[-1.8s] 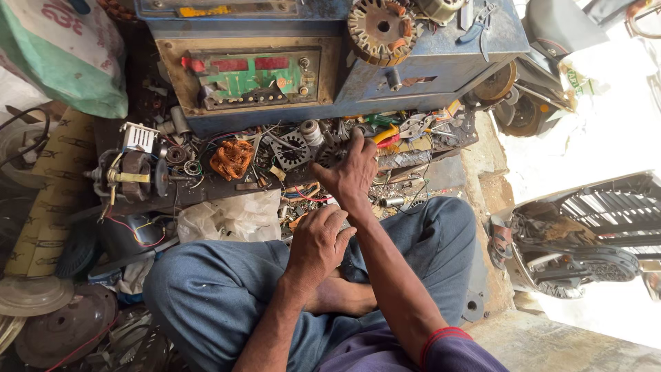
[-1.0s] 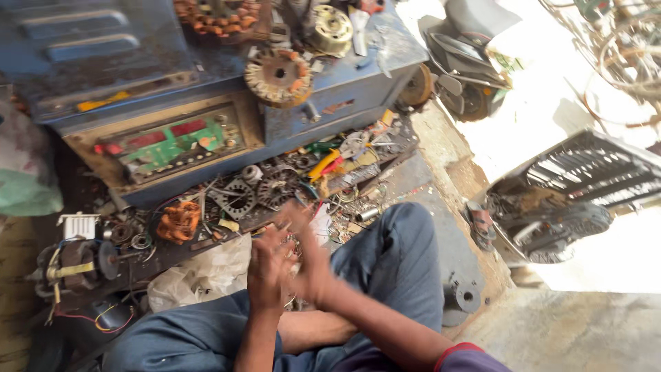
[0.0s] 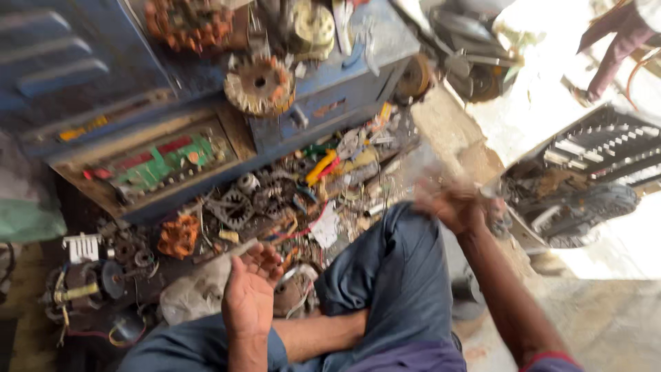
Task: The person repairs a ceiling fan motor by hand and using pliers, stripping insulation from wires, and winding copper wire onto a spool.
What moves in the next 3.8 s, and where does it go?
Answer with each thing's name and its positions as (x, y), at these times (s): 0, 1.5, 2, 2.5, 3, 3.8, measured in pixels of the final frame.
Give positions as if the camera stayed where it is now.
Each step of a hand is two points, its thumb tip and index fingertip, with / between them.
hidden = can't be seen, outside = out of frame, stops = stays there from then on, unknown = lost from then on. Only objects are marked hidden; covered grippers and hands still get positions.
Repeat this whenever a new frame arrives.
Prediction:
left hand: (229, 261)/(258, 248) (328, 272)/(322, 244) (323, 252)/(312, 239) (294, 246)/(284, 233) (149, 240)/(131, 235) (189, 245)/(178, 215)
right hand: (471, 183)/(451, 186) (292, 283)/(285, 270) (298, 296)/(295, 283) (294, 284)/(290, 269) (267, 305)/(263, 285) (282, 309)/(273, 287)

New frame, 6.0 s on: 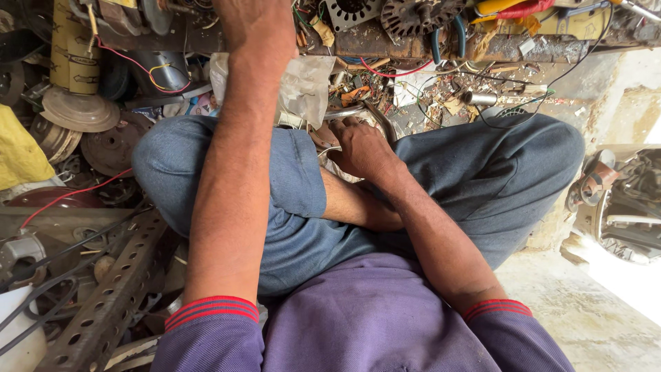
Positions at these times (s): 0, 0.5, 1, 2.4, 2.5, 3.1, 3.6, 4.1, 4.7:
right hand: (332, 155)/(334, 124) (332, 155)/(335, 122) (329, 151)/(333, 121) (327, 143)/(336, 121) (328, 145)/(337, 122) (326, 142)/(334, 122) (328, 144)/(335, 122) (327, 144)/(334, 121) (327, 138)/(336, 121)

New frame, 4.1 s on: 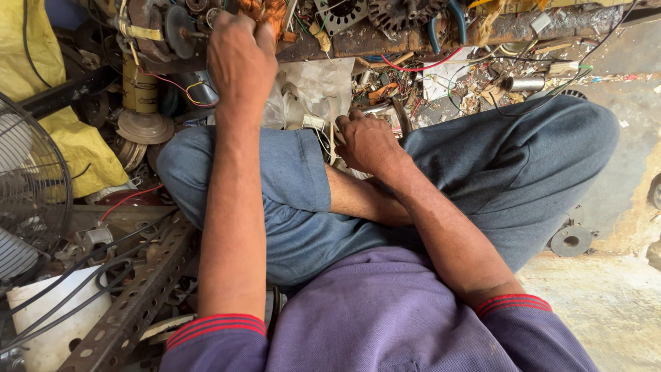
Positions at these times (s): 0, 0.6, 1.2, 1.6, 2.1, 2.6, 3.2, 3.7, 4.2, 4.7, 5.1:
thin black wire: (607, 39) (607, 39) (607, 39) (607, 39) (607, 39) (607, 39) (607, 39) (607, 39) (607, 39) (590, 44) (602, 52)
left hand: (269, 36)/(253, 29) (248, 26)/(238, 20) (291, 52)/(288, 64) (276, 43)/(274, 41) (245, 34)/(237, 22) (246, 26)/outside (239, 22)/outside outside outside outside (293, 0)/outside
right hand: (338, 147)/(345, 125) (338, 141)/(346, 126) (338, 147)/(346, 129) (340, 141)/(347, 125) (337, 149)/(348, 129) (339, 148)/(347, 132) (348, 149)/(351, 134) (346, 154)/(352, 134) (624, 45)/(640, 34) (574, 68)/(568, 70) (595, 72)/(597, 71)

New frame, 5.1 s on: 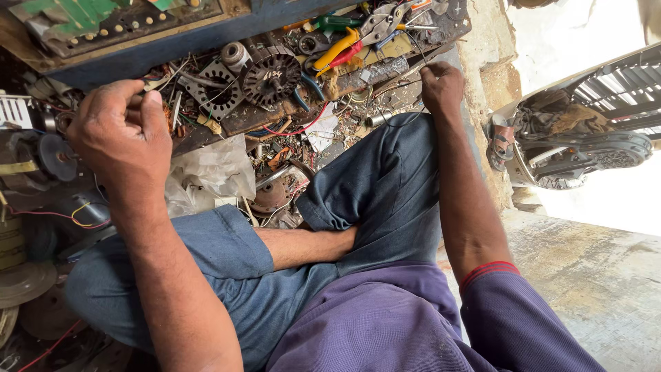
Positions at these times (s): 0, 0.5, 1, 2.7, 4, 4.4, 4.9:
thin black wire: (421, 55) (400, 26) hidden hidden hidden hidden hidden
left hand: (149, 100)/(143, 95) (163, 93)/(153, 90) (165, 97)/(158, 91) (180, 97)/(166, 85) (175, 105)/(159, 93) (180, 109)/(163, 97) (168, 112)/(168, 101)
right hand: (424, 70)/(425, 68) (385, 43)/(392, 39) (376, 42)/(394, 17) (452, 3)/(455, 7) unknown

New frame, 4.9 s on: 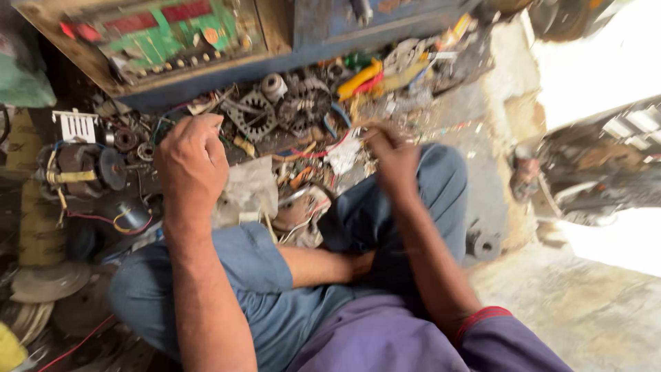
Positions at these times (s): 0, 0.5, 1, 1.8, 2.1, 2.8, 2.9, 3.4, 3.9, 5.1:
dark slotted fan stator with shaft: (305, 106) (305, 106) (305, 106) (299, 123) (304, 135) (299, 127) (299, 127) (297, 138) (296, 124) (251, 149)
left hand: (217, 130)/(219, 121) (242, 129)/(229, 118) (275, 131)/(264, 106) (263, 121)/(258, 104) (260, 128)/(256, 118) (277, 141)/(268, 125) (276, 141)/(267, 127) (271, 143)/(259, 122) (278, 135)/(264, 116) (248, 123)/(242, 138)
right hand: (372, 132)/(370, 128) (315, 163)/(318, 156) (324, 93)/(326, 80) (337, 110)/(327, 101) (349, 128)/(337, 117) (331, 134)/(331, 112) (331, 132)/(331, 111) (317, 156)/(321, 130) (359, 93)/(311, 102) (310, 111)/(306, 110)

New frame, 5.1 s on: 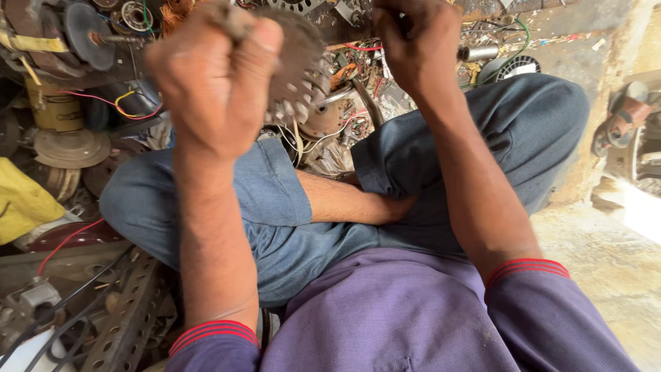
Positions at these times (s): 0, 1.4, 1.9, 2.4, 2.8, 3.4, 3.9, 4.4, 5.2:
dark slotted fan stator with shaft: (277, 67) (342, 36) (349, 45) (353, 45) (369, 43) (371, 31) (367, 33) (368, 15) (368, 15)
left hand: (268, 25)/(264, 48) (346, 40)/(335, 27) (358, 55)/(346, 34) (360, 55)/(349, 38) (367, 48)/(359, 29) (370, 70)/(375, 13) (322, 56)/(308, 6) (224, 134)/(296, 91) (304, 105)/(295, 76)
right hand: (374, 10)/(369, 7) outside outside outside (393, 73)/(415, 31) (377, 74)/(405, 29) (388, 76)/(422, 30) (305, 173)/(296, 136) (318, 133)/(315, 111)

